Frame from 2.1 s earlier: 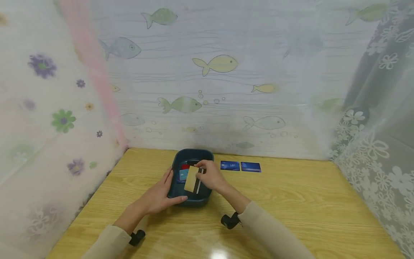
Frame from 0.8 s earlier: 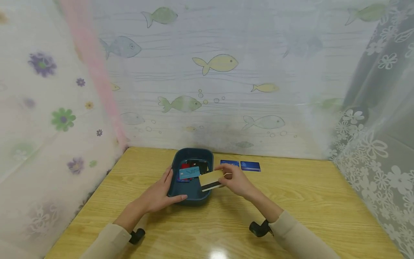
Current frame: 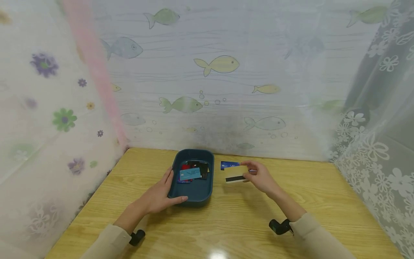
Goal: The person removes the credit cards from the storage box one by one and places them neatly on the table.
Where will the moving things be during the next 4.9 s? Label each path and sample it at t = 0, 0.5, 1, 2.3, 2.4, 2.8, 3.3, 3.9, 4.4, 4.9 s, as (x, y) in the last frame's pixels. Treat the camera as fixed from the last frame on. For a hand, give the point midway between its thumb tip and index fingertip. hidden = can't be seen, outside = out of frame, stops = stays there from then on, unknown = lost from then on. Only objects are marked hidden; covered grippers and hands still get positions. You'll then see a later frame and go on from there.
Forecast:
gold card with black stripe: (236, 174) (251, 172) (260, 171) (273, 170) stops
right hand: (240, 169) (253, 168) (263, 165) (278, 165) (278, 165) (276, 165) stops

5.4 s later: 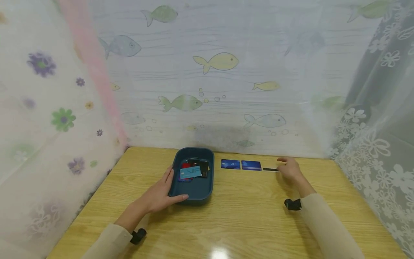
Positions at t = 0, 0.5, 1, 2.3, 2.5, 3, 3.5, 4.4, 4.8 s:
right hand: (276, 164) (267, 162) (250, 163) (213, 166) (206, 168) (190, 169) (190, 167) (193, 165) (192, 160)

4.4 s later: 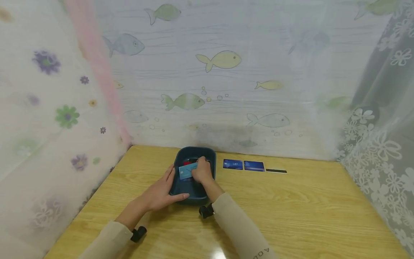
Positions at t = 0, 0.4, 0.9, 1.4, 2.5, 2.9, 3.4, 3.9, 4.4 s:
light blue VIP card: (190, 170) (189, 166) (193, 163) (201, 165) (220, 167) (228, 165) (232, 173) stops
right hand: (195, 165) (194, 160) (197, 156) (207, 157) (226, 163) (234, 161) (237, 169) (236, 172) (236, 173)

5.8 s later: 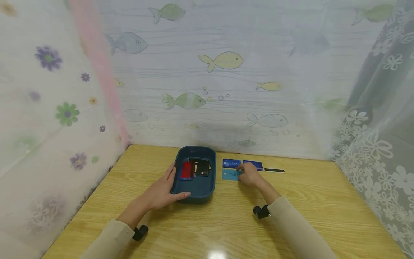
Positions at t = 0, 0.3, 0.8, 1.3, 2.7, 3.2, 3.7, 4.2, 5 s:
red card with black stripe: (188, 170) (188, 170) (188, 170) (188, 170) (189, 169) (189, 169) (188, 169) (190, 171) (197, 175)
right hand: (236, 173) (233, 166) (211, 161) (194, 164) (188, 170) (190, 167) (190, 162) (193, 163) (199, 167)

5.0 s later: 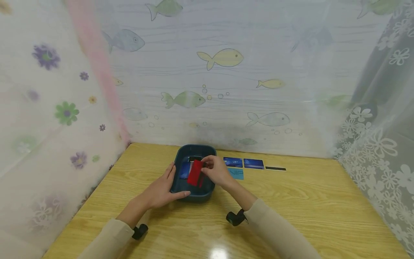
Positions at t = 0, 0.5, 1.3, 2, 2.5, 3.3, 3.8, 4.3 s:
red card with black stripe: (197, 174) (201, 179) (211, 180) (225, 175) (248, 170) (257, 174) stops
right hand: (199, 166) (204, 171) (214, 173) (231, 171) (252, 167) (260, 171) stops

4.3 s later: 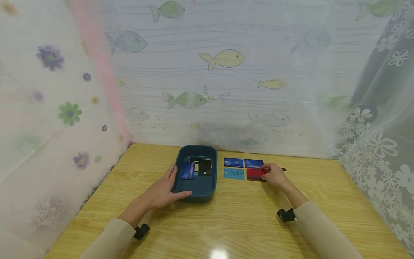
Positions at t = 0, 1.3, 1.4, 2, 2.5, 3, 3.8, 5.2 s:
right hand: (259, 173) (251, 167) (246, 166) (219, 166) (204, 167) (191, 168) (187, 167) (187, 165)

